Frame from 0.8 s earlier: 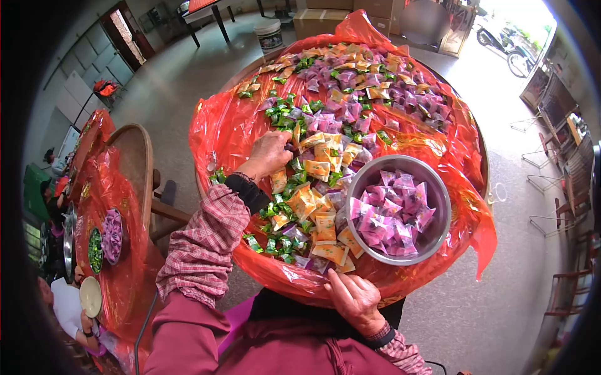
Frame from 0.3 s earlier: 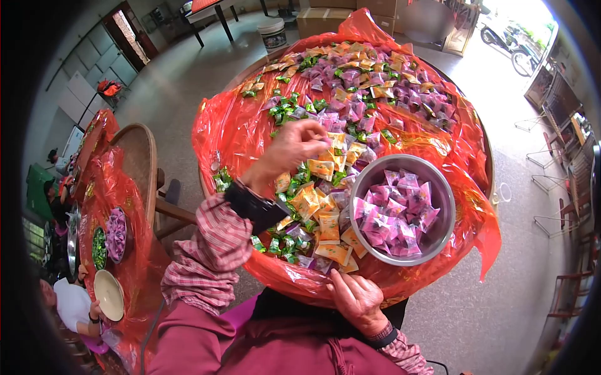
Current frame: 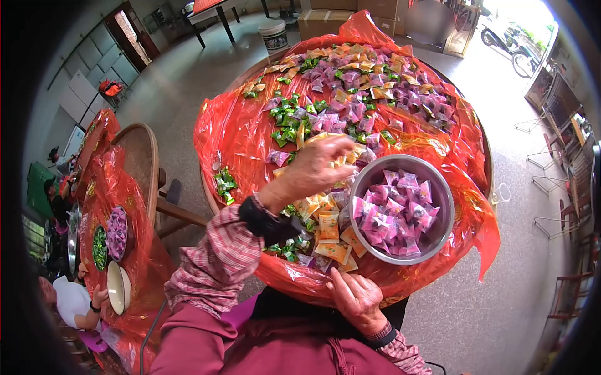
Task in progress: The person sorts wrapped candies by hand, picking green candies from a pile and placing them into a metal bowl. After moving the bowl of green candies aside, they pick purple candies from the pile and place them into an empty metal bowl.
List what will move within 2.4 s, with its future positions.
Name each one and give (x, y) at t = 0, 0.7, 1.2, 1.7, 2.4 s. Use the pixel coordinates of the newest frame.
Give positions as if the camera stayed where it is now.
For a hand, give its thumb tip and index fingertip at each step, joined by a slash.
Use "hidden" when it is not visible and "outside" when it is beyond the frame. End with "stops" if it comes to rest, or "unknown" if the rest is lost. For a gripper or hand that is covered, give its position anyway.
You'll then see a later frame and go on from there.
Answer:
left hand: (353, 169)/(353, 149) (275, 156)/(275, 147) (326, 153)/(328, 147) (287, 171)/(297, 172) (296, 166)/(298, 158)

